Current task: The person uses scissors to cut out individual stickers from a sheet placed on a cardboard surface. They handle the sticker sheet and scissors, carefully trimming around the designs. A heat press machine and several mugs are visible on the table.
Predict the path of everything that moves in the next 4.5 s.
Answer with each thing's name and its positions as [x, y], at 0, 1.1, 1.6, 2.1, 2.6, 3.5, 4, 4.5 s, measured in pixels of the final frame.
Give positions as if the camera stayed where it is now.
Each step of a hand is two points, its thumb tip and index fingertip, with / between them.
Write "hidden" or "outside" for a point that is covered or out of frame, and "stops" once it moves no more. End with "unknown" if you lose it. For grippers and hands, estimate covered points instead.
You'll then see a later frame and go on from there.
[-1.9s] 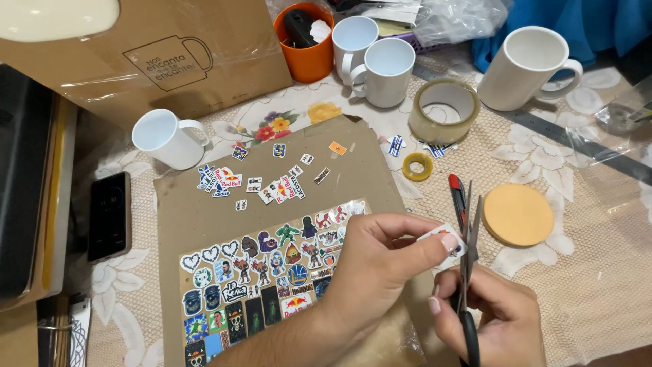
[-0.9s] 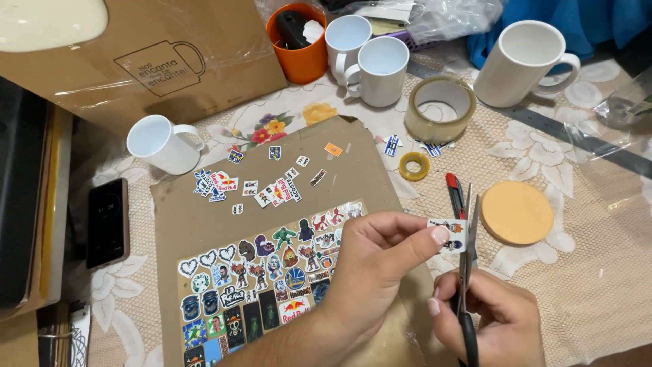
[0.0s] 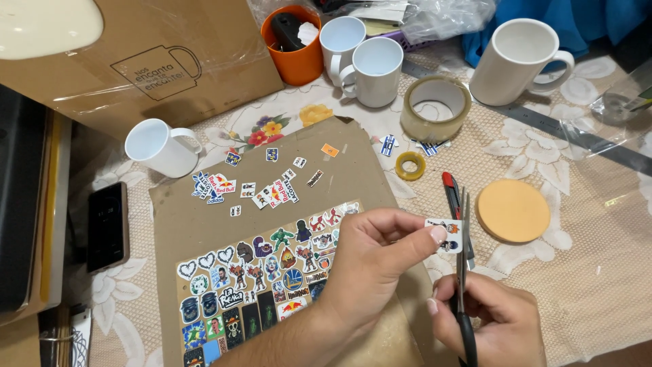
black-handled scissors: [463, 277] [475, 283] [474, 283] [470, 283] [554, 241] [430, 173] [380, 224] [380, 224]
small white sticker with cartoon figures: [444, 236] [458, 257] [453, 252] [446, 242] [431, 229] [164, 245] [185, 242] [179, 240]
left hand: [442, 232]/[432, 230] [453, 253]/[447, 250] [451, 242]/[444, 238] [454, 237]/[450, 232] [428, 226]/[428, 218] [184, 243]/[185, 239] [192, 239]/[197, 236] [189, 238]/[194, 240]
right hand: [430, 305]/[441, 306] [439, 301]/[452, 302] [439, 304]/[455, 308] [437, 308]/[453, 314] [497, 254]/[514, 222] [439, 200]/[431, 175] unknown

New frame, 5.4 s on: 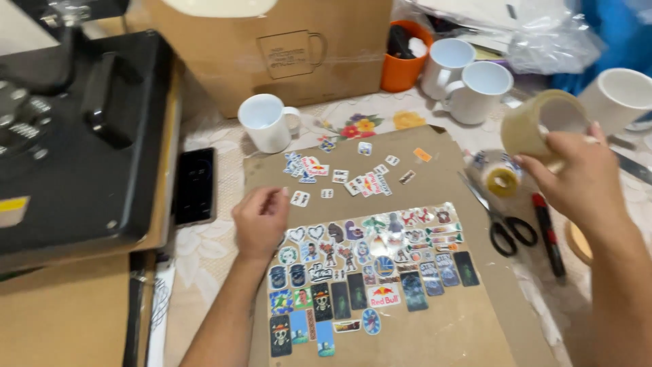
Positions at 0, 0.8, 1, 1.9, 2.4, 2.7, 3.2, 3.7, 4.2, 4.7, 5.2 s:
black-handled scissors: [496, 217] [496, 217] [496, 217] [496, 217] [496, 217] [496, 217] [496, 217] [496, 217] [498, 216] [498, 211] [466, 241]
large roll of clear packing tape: [545, 126] [427, 217] [429, 212] [425, 206] [395, 210] [374, 219] [375, 256] [381, 261] [382, 260] [378, 261] [374, 261]
left hand: [289, 194]/[286, 195] [392, 262]/[397, 205] [375, 239]/[382, 226] [379, 221]/[382, 192] [351, 203]/[355, 211] [335, 208]/[335, 211] [366, 223]/[369, 229] [371, 227]/[382, 240] [386, 226]/[382, 235] [381, 228]/[383, 236] [358, 218]/[382, 224]
right hand: [517, 163]/[548, 168] [397, 289]/[461, 283] [394, 277]/[439, 268] [391, 266]/[427, 249] [374, 261]/[420, 241] [364, 259]/[375, 213] [369, 288]/[380, 242] [512, 326]/[500, 289] [501, 231]/[504, 220] [514, 236]/[510, 220] [473, 290]/[469, 249]

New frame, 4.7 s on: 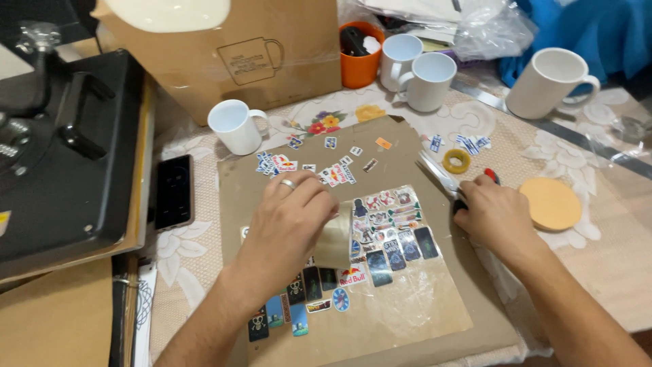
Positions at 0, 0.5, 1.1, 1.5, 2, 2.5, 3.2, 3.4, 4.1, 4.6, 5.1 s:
black-handled scissors: [451, 189] [406, 217] [384, 204] [384, 202] [381, 203] [384, 203] [378, 204] [384, 192] [381, 212] [387, 210] [381, 209]
left hand: [325, 207]/[328, 214] [311, 202]/[331, 205] [339, 190]/[335, 200] [341, 189]/[336, 198] [254, 188]/[252, 166] [237, 203]/[228, 186] [330, 209]/[335, 207] [333, 208]/[333, 207] [335, 201]/[335, 199] [336, 198]/[335, 197] [224, 143]/[229, 150]
right hand: [467, 210]/[464, 196] [420, 258]/[417, 222] [397, 235]/[397, 206] [397, 233]/[404, 208] [400, 229]/[419, 206] [401, 231]/[410, 209] [411, 209]/[405, 204] [418, 182]/[425, 189] [392, 247]/[399, 219] [400, 241]/[404, 216] [400, 237]/[406, 215]

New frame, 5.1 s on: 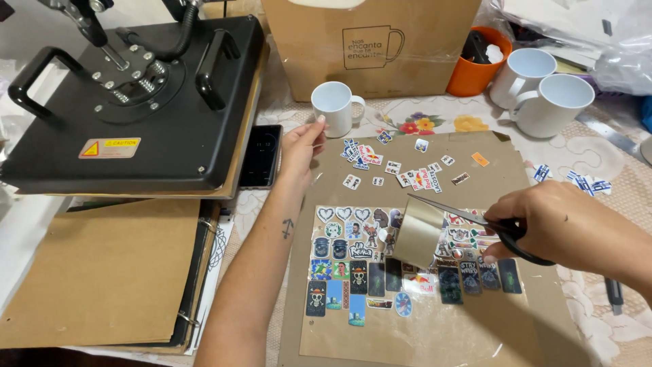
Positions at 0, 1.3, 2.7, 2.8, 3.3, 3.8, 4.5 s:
black-handled scissors: [482, 221] [480, 226] [492, 227] [488, 226] [503, 223] [452, 233] [461, 242]
large roll of clear packing tape: [418, 233] [418, 233] [423, 235] [423, 235] [423, 232] [423, 231] [427, 249]
left hand: [325, 118]/[326, 126] [357, 149]/[351, 129] [438, 195]/[438, 195] [438, 196]/[437, 196] [438, 193]/[438, 193] [441, 187]/[437, 187] [456, 209]/[447, 211]
right hand: [489, 256]/[501, 235] [486, 248]/[511, 236] [491, 263]/[505, 238] [486, 262]/[496, 235] [473, 257]/[496, 238] [413, 248]/[431, 229] [422, 256]/[436, 249]

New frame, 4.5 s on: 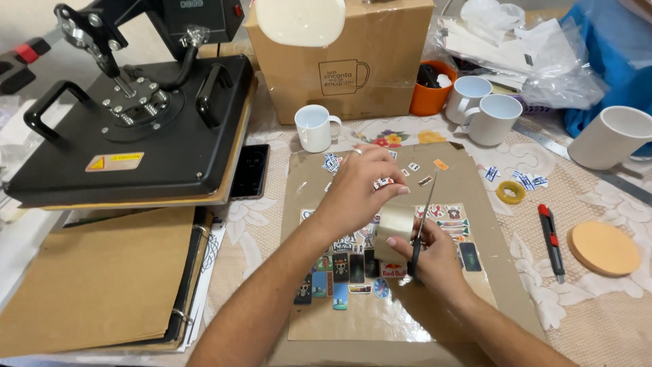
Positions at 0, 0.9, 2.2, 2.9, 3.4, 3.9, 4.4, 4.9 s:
black-handled scissors: [422, 224] [465, 201] [462, 192] [462, 188] [462, 186] [494, 181] [460, 191] [454, 189]
left hand: [408, 186]/[402, 190] [417, 181]/[413, 184] [420, 172]/[415, 174] [417, 184]/[431, 135] [408, 183]/[432, 139] [414, 182]/[424, 127] stops
right hand: [391, 238]/[403, 233] [476, 243]/[473, 208] [474, 232]/[468, 195] [471, 222]/[476, 195] [472, 217]/[472, 192] [497, 213]/[504, 182] [468, 227]/[468, 197] [462, 225]/[460, 193]

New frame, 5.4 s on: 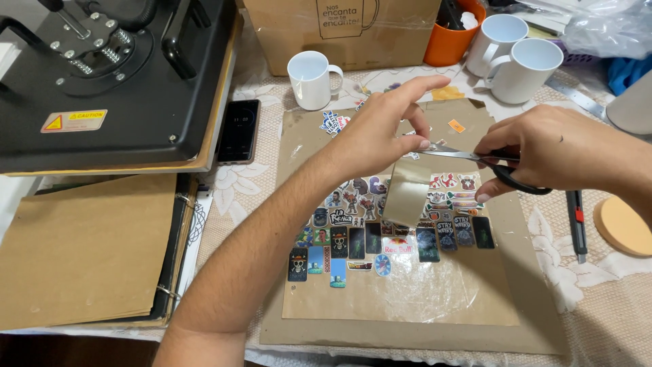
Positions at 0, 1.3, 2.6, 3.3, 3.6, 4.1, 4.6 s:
black-handled scissors: [477, 157] [475, 159] [468, 169] [464, 171] stops
left hand: [423, 144]/[447, 80] [420, 126]/[425, 56] [291, 70]/[256, 64] [276, 71]/[241, 49] [327, 72]/[331, 43] [311, 83]/[325, 39] [299, 82]/[295, 46]
right hand: [483, 200]/[483, 162] [488, 197]/[488, 164] [476, 200]/[480, 173] [474, 202]/[475, 176] [473, 199]/[476, 175] [471, 204]/[480, 178] [470, 205]/[476, 179]

